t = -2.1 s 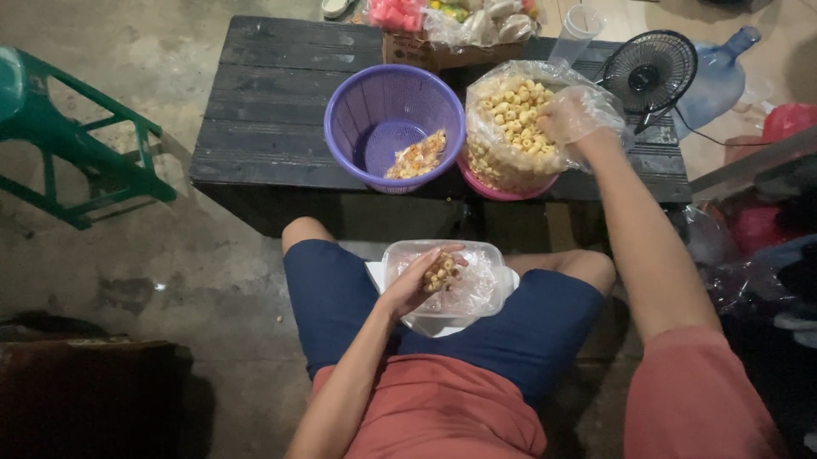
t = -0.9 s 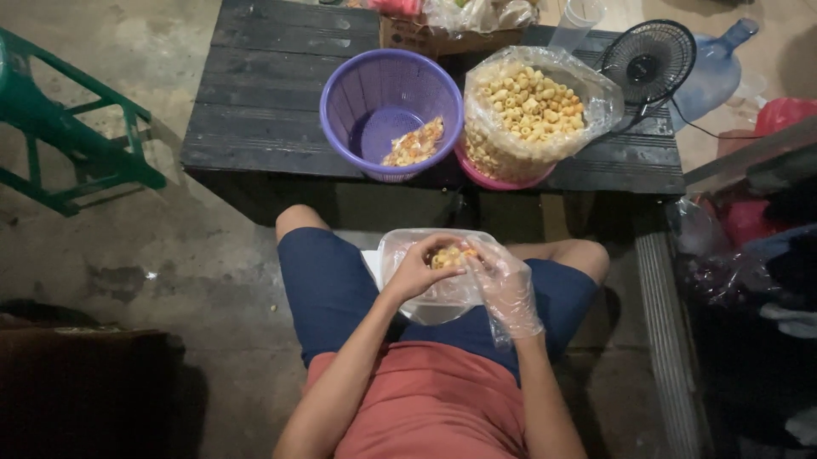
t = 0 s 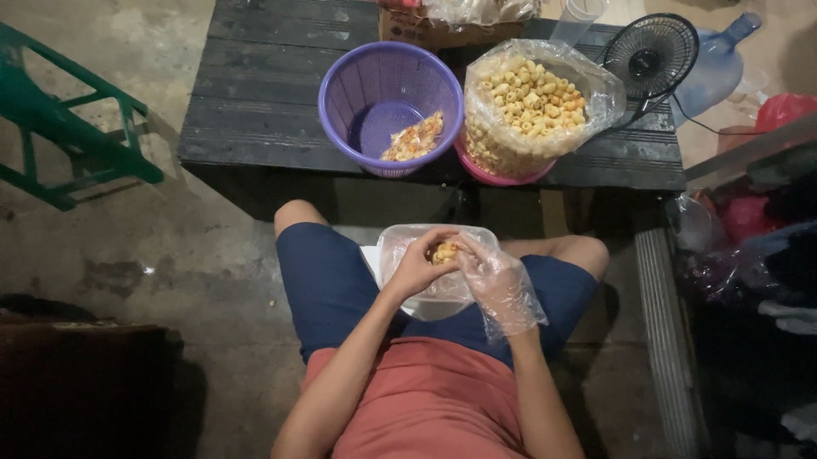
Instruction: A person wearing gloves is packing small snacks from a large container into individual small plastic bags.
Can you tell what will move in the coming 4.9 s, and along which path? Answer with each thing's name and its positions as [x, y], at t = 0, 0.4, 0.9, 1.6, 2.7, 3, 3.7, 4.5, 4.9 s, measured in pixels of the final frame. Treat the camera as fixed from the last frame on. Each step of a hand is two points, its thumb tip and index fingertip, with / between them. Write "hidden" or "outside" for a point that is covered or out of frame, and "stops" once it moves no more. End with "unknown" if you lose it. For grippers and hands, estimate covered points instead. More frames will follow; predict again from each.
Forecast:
small clear plastic bag: [443, 254] [446, 254] [443, 247] [384, 104] [388, 148] [375, 152] stops
left hand: [464, 268]/[459, 228] [467, 269]/[463, 232] [460, 246]/[457, 230] [380, 98]/[380, 108] [398, 126]/[381, 121] [447, 197]/[437, 208] [435, 252]/[438, 238] [419, 227]/[443, 218] [385, 241]/[430, 248]
right hand: [459, 255]/[458, 239] [456, 251]/[465, 249] [455, 250]/[463, 246] [468, 248]/[466, 244] [461, 258]/[457, 252] [452, 277]/[460, 256] [438, 267]/[439, 253] [434, 259]/[427, 267] [443, 254]/[448, 247]

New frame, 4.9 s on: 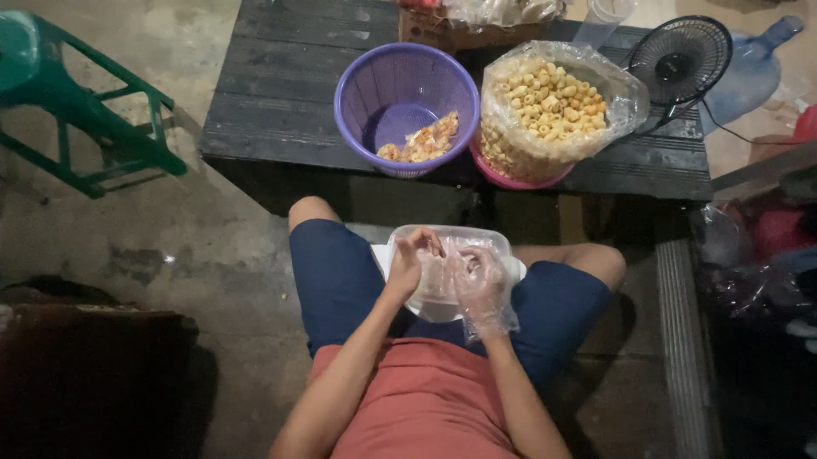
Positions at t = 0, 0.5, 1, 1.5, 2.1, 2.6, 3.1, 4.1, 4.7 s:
small clear plastic bag: [435, 265] [446, 269] [451, 264] [457, 273] [446, 260] [443, 254] [436, 251] [445, 259] [443, 260]
handful of yellow puffed snacks: hidden hidden hidden hidden hidden hidden [544, 93] [459, 254] [451, 255]
left hand: [394, 242]/[441, 250] [453, 260]/[448, 268] [451, 246]/[448, 244] [459, 259]/[469, 269] [448, 239]/[459, 242] [449, 240]/[455, 231] [452, 249]/[448, 224] [466, 265]/[465, 234] [466, 270]/[465, 237]
right hand: [453, 257]/[459, 251] [441, 274]/[442, 267] [478, 252]/[478, 251] [454, 269]/[457, 262] [524, 133]/[530, 136] [524, 119]/[528, 108] [526, 98]/[537, 84] [462, 256]/[465, 248] [451, 259]/[457, 252]

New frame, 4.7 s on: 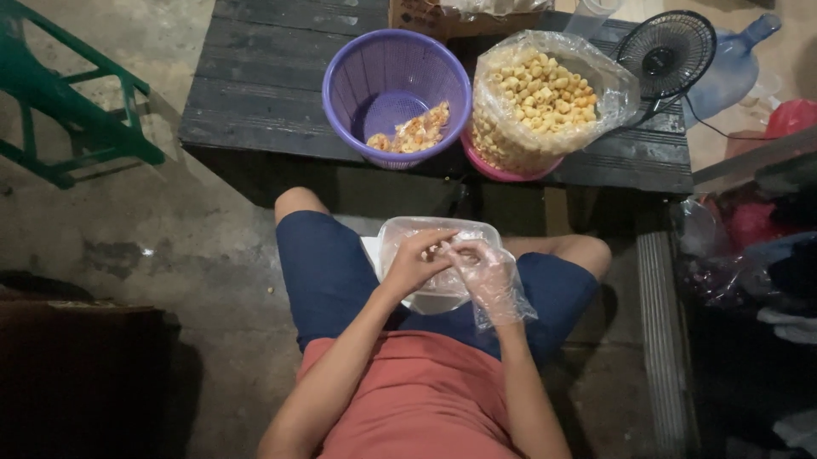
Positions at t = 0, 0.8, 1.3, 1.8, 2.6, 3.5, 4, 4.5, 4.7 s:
small clear plastic bag: [437, 252] [439, 249] [441, 271] [442, 261] [435, 250] [435, 247] [431, 241] stops
handful of yellow puffed snacks: [444, 247] [445, 241] [439, 276] [440, 264] [432, 252] hidden hidden [422, 239] [422, 238]
handful of yellow puffed snacks: hidden hidden hidden hidden hidden hidden hidden [536, 73] [558, 77]
left hand: [459, 263]/[458, 230] [456, 251]/[451, 235] [447, 247]/[459, 255] [443, 238]/[460, 250] [428, 219]/[453, 224] [441, 231]/[447, 221] [445, 237]/[445, 216] stops
right hand: [445, 252]/[450, 245] [467, 239]/[474, 238] [448, 264]/[448, 250] [471, 218]/[474, 204] [548, 96]/[557, 84] [515, 108]/[513, 89] [504, 114]/[501, 97] [538, 70]/[520, 72] [561, 82]/[556, 65]

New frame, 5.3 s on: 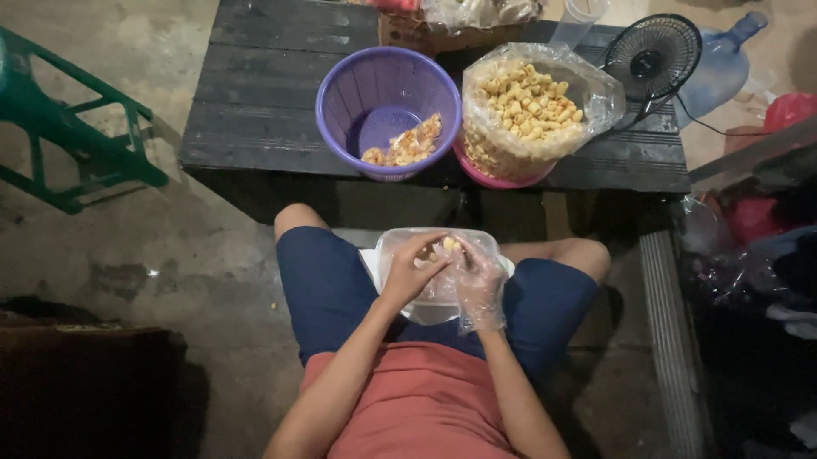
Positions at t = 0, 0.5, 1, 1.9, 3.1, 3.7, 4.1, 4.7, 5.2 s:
small clear plastic bag: [431, 255] [432, 255] [431, 256] [433, 254] [437, 259] [432, 254] [435, 264] [432, 256] [409, 186]
handful of yellow puffed snacks: [449, 244] [444, 246] [439, 253] [436, 247] [437, 259] [431, 254] hidden hidden hidden
left hand: [455, 262]/[449, 233] [454, 263]/[448, 235] [450, 265]/[450, 233] [446, 251]/[445, 241] [434, 235]/[450, 245] [427, 232]/[442, 236] [438, 245]/[446, 251] [446, 249]/[449, 245] [423, 182]/[430, 176]
right hand: [453, 246]/[456, 238] [452, 254]/[458, 249] [445, 254]/[451, 249] [447, 255]/[452, 259] [522, 123]/[525, 122] [531, 108]/[533, 100] [449, 248]/[451, 245] [447, 256]/[453, 254] [459, 254]/[455, 252]

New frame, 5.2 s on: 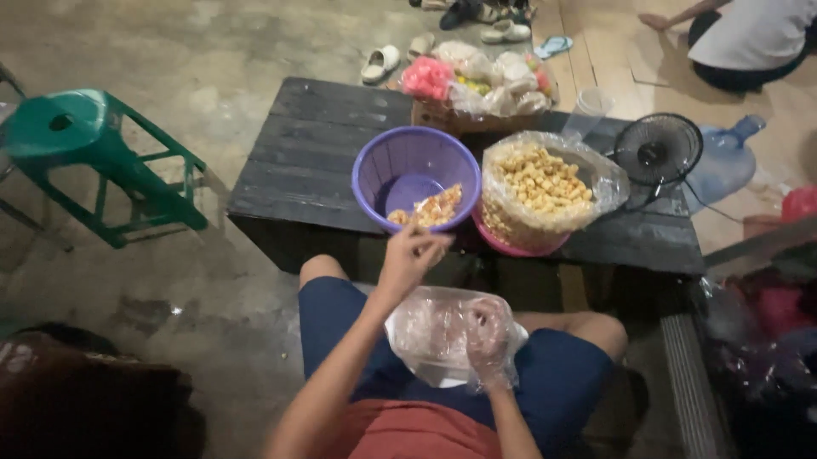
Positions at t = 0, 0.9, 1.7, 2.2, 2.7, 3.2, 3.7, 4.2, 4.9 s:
small clear plastic bag: [429, 246] [417, 211] stops
small clear plastic bag: hidden hidden hidden hidden [451, 306] [446, 317] [445, 316] [445, 314] [465, 320]
left hand: [442, 243]/[449, 238] [412, 200]/[415, 201] [433, 321]/[432, 304] [398, 300]/[398, 297] [457, 299]/[452, 298] [445, 294]/[458, 310] [445, 295]/[456, 309] [438, 290]/[455, 306] [463, 303]/[482, 315]
right hand: [472, 313]/[469, 312] [455, 307]/[453, 303] [432, 311]/[439, 309] [446, 320]/[449, 313] [454, 306]/[455, 294] [451, 311]/[458, 300] [453, 311]/[459, 304] [451, 307]/[459, 299] [475, 319]/[485, 318]

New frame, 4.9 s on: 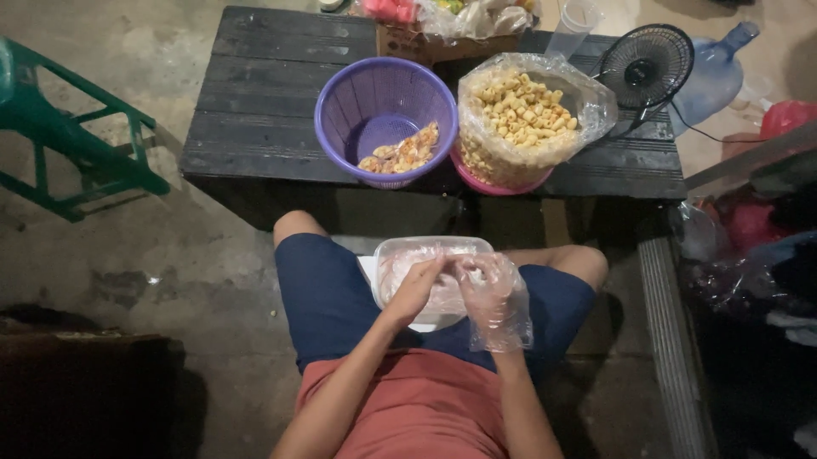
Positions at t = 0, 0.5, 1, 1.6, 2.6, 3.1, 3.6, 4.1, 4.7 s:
small clear plastic bag: [448, 270] [445, 271] [440, 265] [443, 275] [424, 263] [420, 256] [414, 251] [422, 259] [421, 261]
left hand: [445, 253]/[465, 262] [447, 253]/[460, 265] [429, 246]/[436, 244] [447, 273]/[451, 254] [418, 239]/[439, 244] [398, 231]/[436, 235] [390, 228]/[430, 230] [401, 234]/[433, 230] [405, 242]/[438, 238]
right hand: [458, 268]/[468, 267] [437, 273]/[442, 260] [482, 270]/[481, 254] [455, 280]/[452, 275] [521, 131]/[520, 124] [509, 143]/[511, 132] [504, 146]/[502, 116] [502, 136]/[507, 129] [506, 155]/[511, 141]

